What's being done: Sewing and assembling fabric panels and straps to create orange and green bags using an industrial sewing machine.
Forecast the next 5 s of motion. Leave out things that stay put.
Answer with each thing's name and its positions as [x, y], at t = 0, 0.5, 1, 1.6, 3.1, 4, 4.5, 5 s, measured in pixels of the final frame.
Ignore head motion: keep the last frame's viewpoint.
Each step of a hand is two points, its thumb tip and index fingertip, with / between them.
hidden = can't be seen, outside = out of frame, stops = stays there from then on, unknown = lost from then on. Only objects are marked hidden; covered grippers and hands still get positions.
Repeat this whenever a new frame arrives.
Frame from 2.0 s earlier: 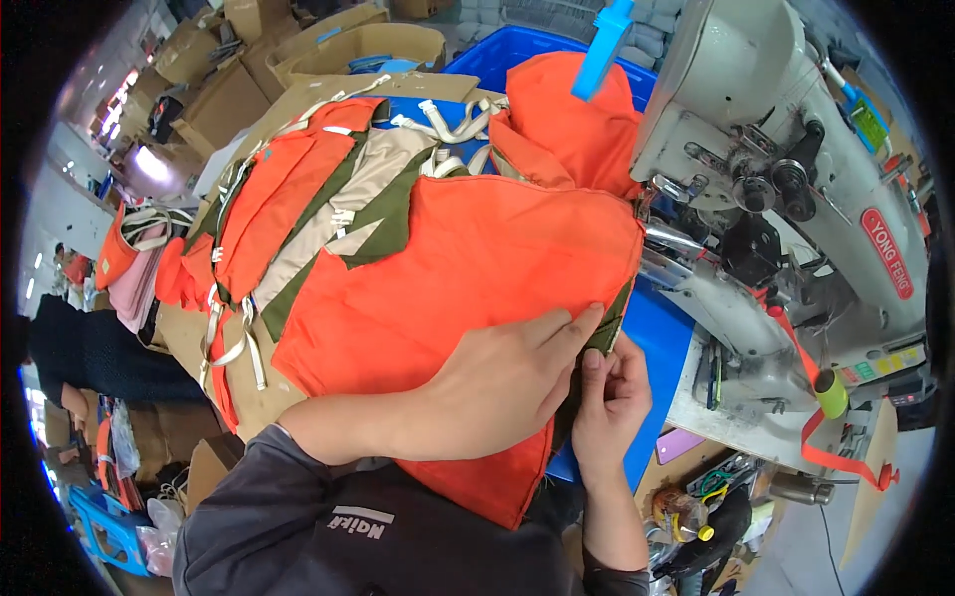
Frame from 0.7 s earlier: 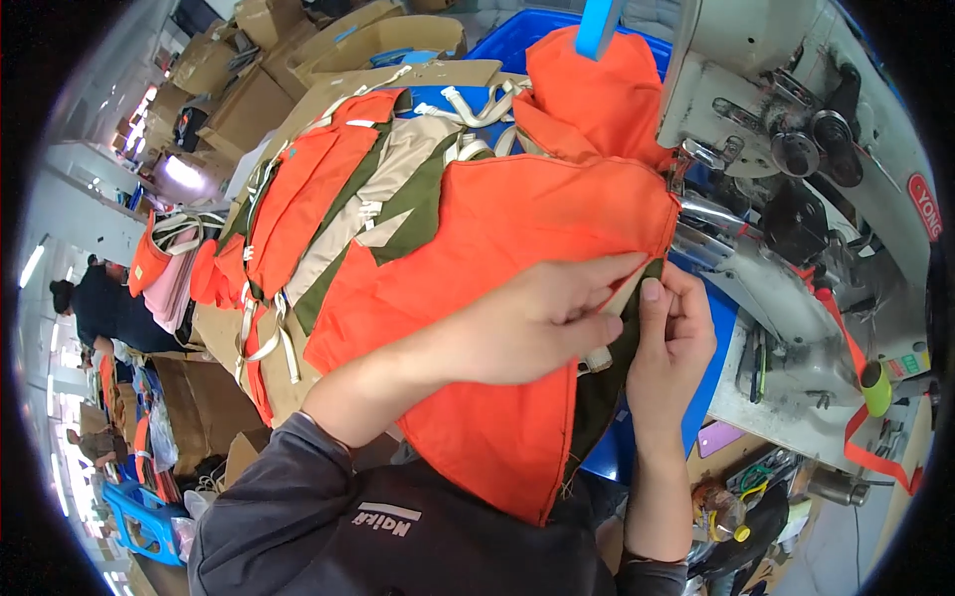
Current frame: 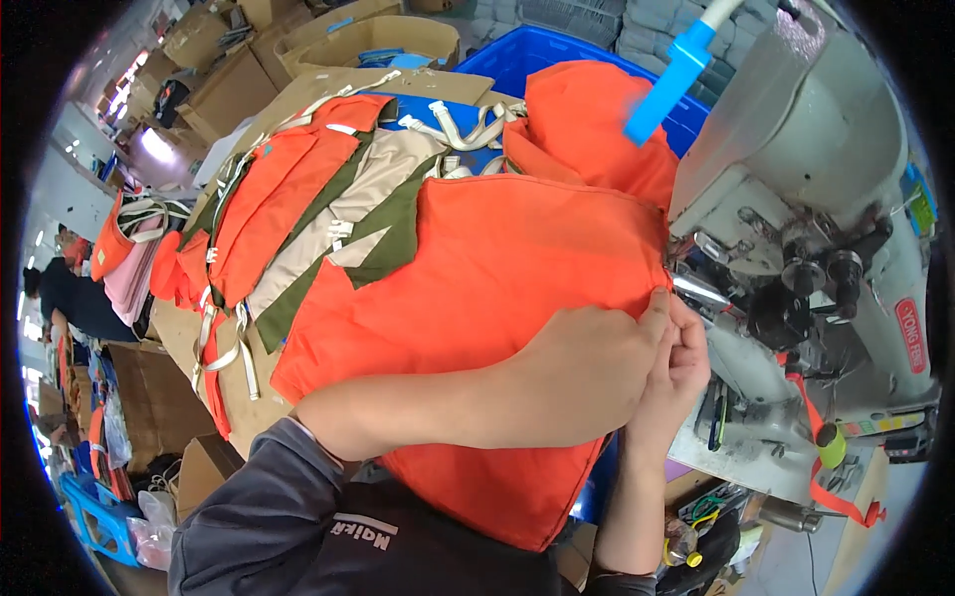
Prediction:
orange-lined fabric bag with green panels: [492, 291] [491, 285] [504, 289] [499, 288] [539, 281] [509, 277] [497, 278] [506, 269]
left hand: [641, 361]/[651, 300] [637, 349]/[653, 304] [623, 363]/[650, 316] [630, 354]/[649, 297] [608, 353]/[644, 299] [608, 360]/[645, 309] [628, 370]/[651, 311] [621, 351]/[642, 297]
right hand: [664, 312]/[659, 295] [650, 324]/[648, 312] [640, 340]/[639, 323] [666, 313]/[657, 292] [800, 436]/[844, 458] [799, 390]/[808, 396] [807, 385]/[813, 390] [630, 344]/[649, 319]

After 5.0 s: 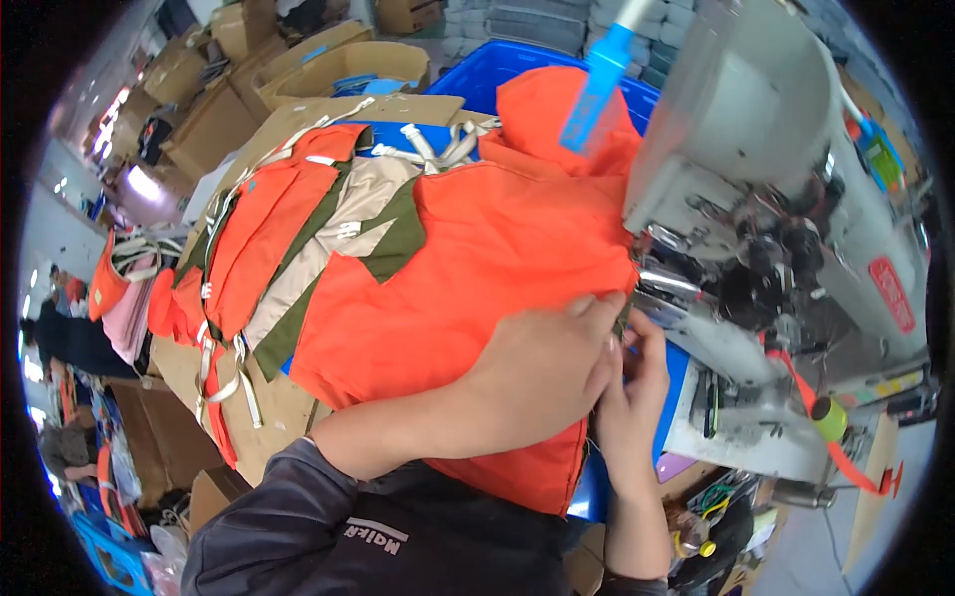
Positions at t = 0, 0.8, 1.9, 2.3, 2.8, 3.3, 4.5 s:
left hand: [602, 352]/[618, 297] [617, 346]/[630, 292] [622, 332]/[630, 293] [477, 333]/[460, 270] [595, 408]/[605, 323] [590, 405]/[619, 352] [644, 380]/[646, 327]
right hand: [613, 344]/[630, 319] [644, 310]/[634, 292] [637, 312]/[633, 294] [614, 352]/[620, 330] [582, 395]/[597, 363] [592, 402]/[598, 369] [639, 362]/[640, 340]

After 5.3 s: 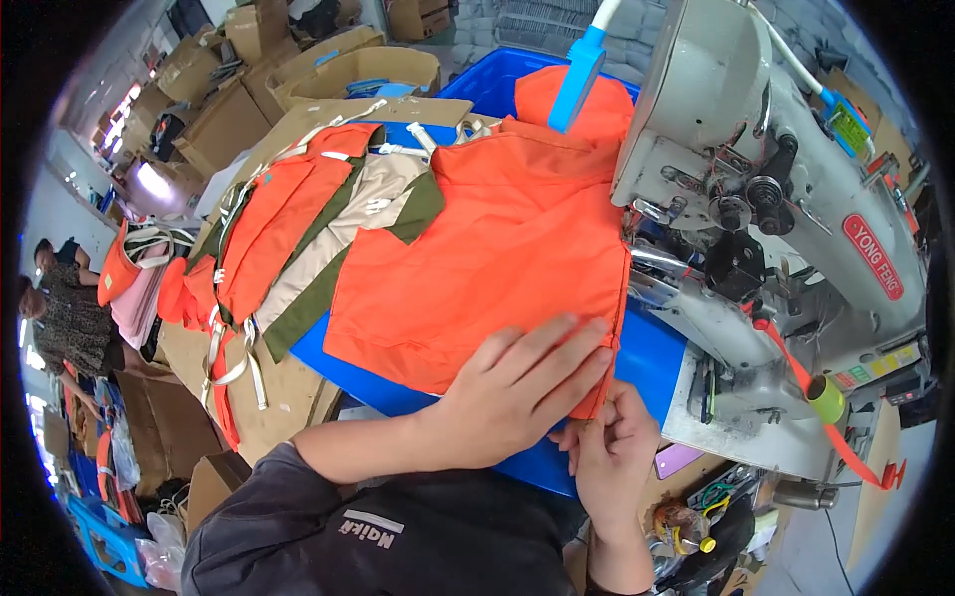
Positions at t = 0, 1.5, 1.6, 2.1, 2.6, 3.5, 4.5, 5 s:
orange-lined fabric bag with green panels: [492, 268] [334, 300] [336, 303] [336, 306] [310, 326] [277, 348] [225, 464] [225, 464]
left hand: [554, 407]/[591, 356] [618, 379]/[646, 340] [617, 382]/[637, 349] [621, 393]/[642, 363] [630, 407]/[647, 368] [567, 406]/[578, 364] [283, 401]/[248, 405] [289, 407]/[253, 411]
right hand: [582, 407]/[580, 393] [615, 332]/[602, 337] [618, 335]/[605, 340] [620, 338]/[608, 340] [574, 327]/[565, 326] [540, 347]/[536, 339] [442, 475]/[433, 456] [451, 483]/[446, 459]

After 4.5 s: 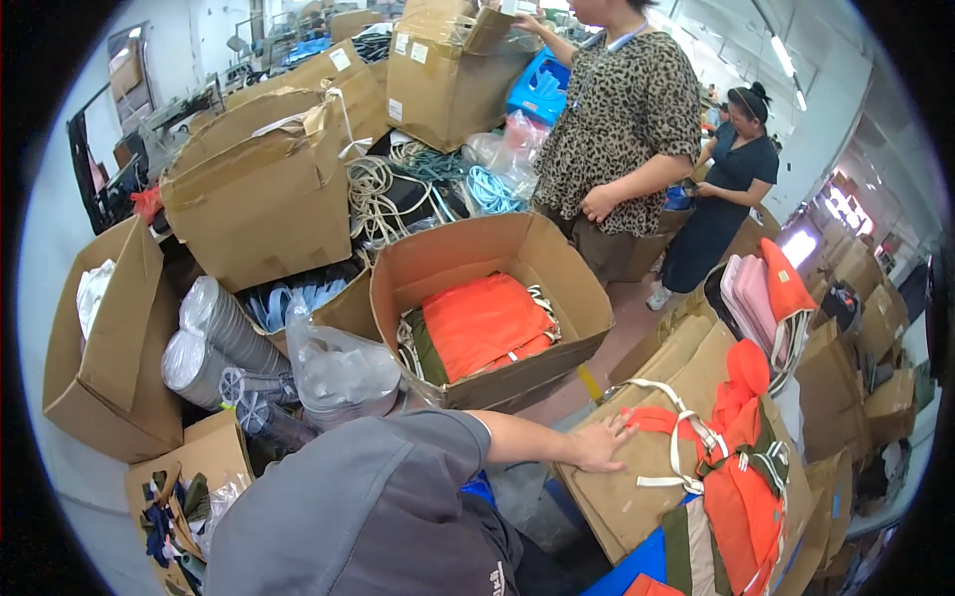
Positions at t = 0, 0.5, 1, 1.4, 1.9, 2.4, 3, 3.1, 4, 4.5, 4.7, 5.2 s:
left hand: [621, 465]/[634, 422] [614, 469]/[628, 425] [613, 464]/[627, 421] [615, 466]/[628, 423] [614, 466]/[627, 422] [610, 464]/[624, 422] [608, 461]/[620, 416] [609, 461]/[619, 416] [666, 459]/[701, 430] [629, 495]/[658, 470] stops

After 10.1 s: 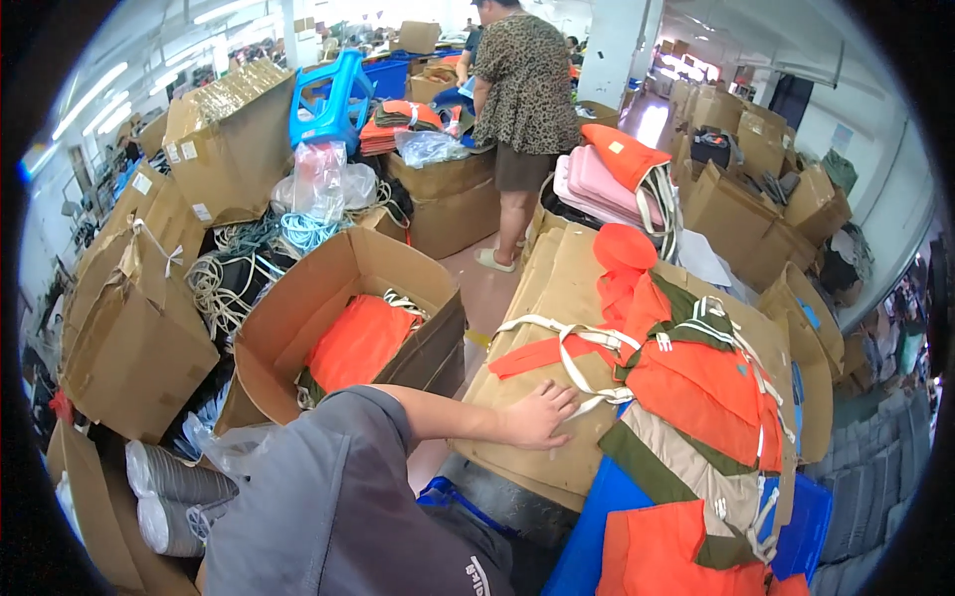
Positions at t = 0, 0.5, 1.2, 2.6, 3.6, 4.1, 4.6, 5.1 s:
orange-lined fabric bag with green panels: [671, 559] [671, 559] [682, 582] [691, 577] [687, 577] [667, 595] [672, 595] [674, 588]
left hand: [566, 437]/[576, 402] [570, 439]/[580, 403] outside outside outside outside outside outside

